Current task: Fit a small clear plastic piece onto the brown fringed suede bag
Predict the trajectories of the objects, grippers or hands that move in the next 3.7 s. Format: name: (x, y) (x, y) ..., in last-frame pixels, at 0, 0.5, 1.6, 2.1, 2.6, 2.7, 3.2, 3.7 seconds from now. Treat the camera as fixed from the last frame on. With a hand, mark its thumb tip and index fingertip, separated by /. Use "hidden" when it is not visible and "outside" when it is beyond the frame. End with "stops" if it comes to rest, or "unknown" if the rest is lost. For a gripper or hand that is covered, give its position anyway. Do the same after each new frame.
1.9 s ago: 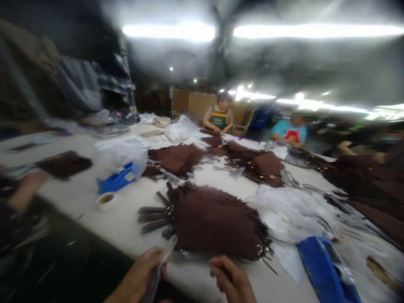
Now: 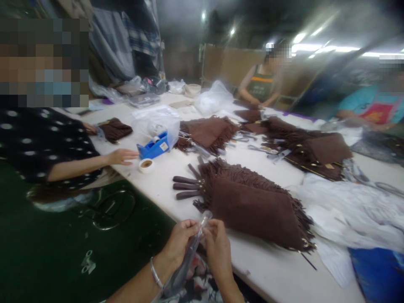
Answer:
long clear plastic strap sleeve: (188, 256) (180, 238) hidden hidden (199, 241) (196, 248) (184, 258) (183, 254)
right hand: (208, 228)/(209, 225) (204, 225)/(202, 232) unknown

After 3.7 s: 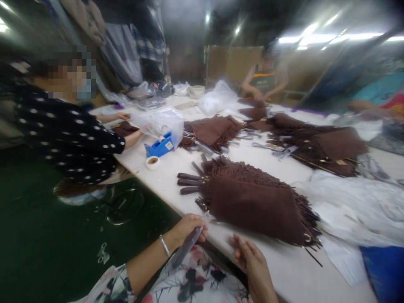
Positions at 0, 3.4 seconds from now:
long clear plastic strap sleeve: (187, 244) outside
left hand: (207, 222)/(207, 230) (231, 208)/(226, 212)

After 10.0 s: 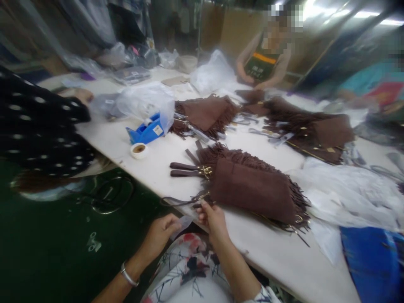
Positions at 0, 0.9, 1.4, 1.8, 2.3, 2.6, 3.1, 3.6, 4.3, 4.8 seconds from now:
small clear plastic piece: (182, 226) (194, 218) (203, 220) (204, 218) (209, 213) (210, 215) (214, 213) (215, 215) (212, 214) (209, 223)
left hand: (180, 224)/(180, 228) (192, 225)/(191, 225) (203, 219)/(201, 224) (203, 212)/(205, 221) (210, 205)/(212, 215) (212, 204)/(214, 210) (214, 201)/(216, 207) (218, 202)/(214, 208) (212, 202)/(212, 205) (214, 206)/(212, 207)
right hand: (202, 200)/(202, 207) (204, 208)/(207, 219) (216, 202)/(215, 212) (214, 202)/(214, 212) (219, 204)/(215, 209) (218, 206)/(215, 209) (220, 204)/(218, 207) (220, 206)/(218, 208) (217, 214)/(211, 209) (219, 215)/(214, 210)

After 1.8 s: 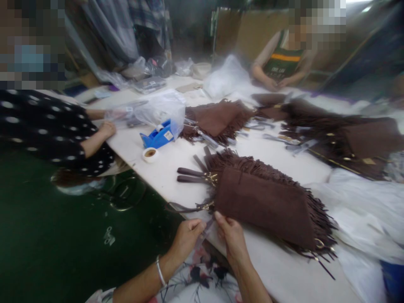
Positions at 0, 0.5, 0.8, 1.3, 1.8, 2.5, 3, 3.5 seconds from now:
small clear plastic piece: (207, 229) (213, 225) (215, 226) (218, 224) (219, 227) (216, 226) (213, 234) (216, 235)
left hand: (207, 223)/(209, 232) (214, 215)/(216, 226) (216, 215)/(219, 221) (219, 212)/(221, 218) (223, 213)/(219, 219) (217, 213)/(217, 216) (219, 217)/(216, 218) (221, 215)/(218, 217)
right hand: (218, 213)/(219, 223) (224, 216)/(220, 220) (223, 218)/(220, 221) (225, 215)/(224, 219) (225, 217)/(224, 219) (221, 226)/(216, 220) (224, 228)/(218, 221) (225, 232)/(220, 218)

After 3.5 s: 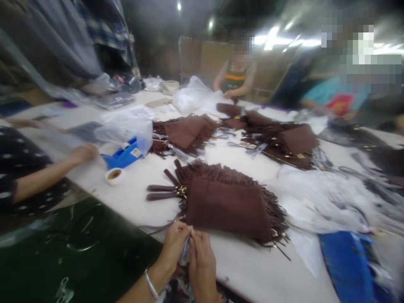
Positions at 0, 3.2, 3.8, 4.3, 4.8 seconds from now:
left hand: (191, 227)/(188, 229) (190, 231)/(186, 234) (186, 234)/(186, 234) (186, 234)/(186, 233) (187, 229)/(185, 234)
right hand: (195, 244)/(189, 231) (230, 265)/(227, 262) (193, 237)/(185, 239) (193, 235)/(186, 235) (193, 230)/(191, 227)

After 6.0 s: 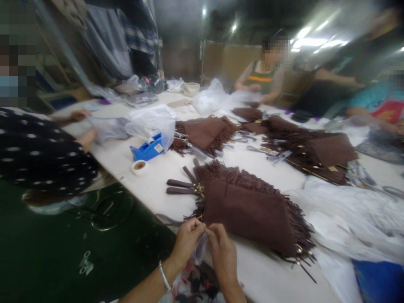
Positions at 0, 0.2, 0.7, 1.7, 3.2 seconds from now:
left hand: (204, 225)/(204, 232) (203, 226)/(203, 232) (202, 230)/(203, 229) (202, 235)/(203, 230) (204, 231)/(202, 232)

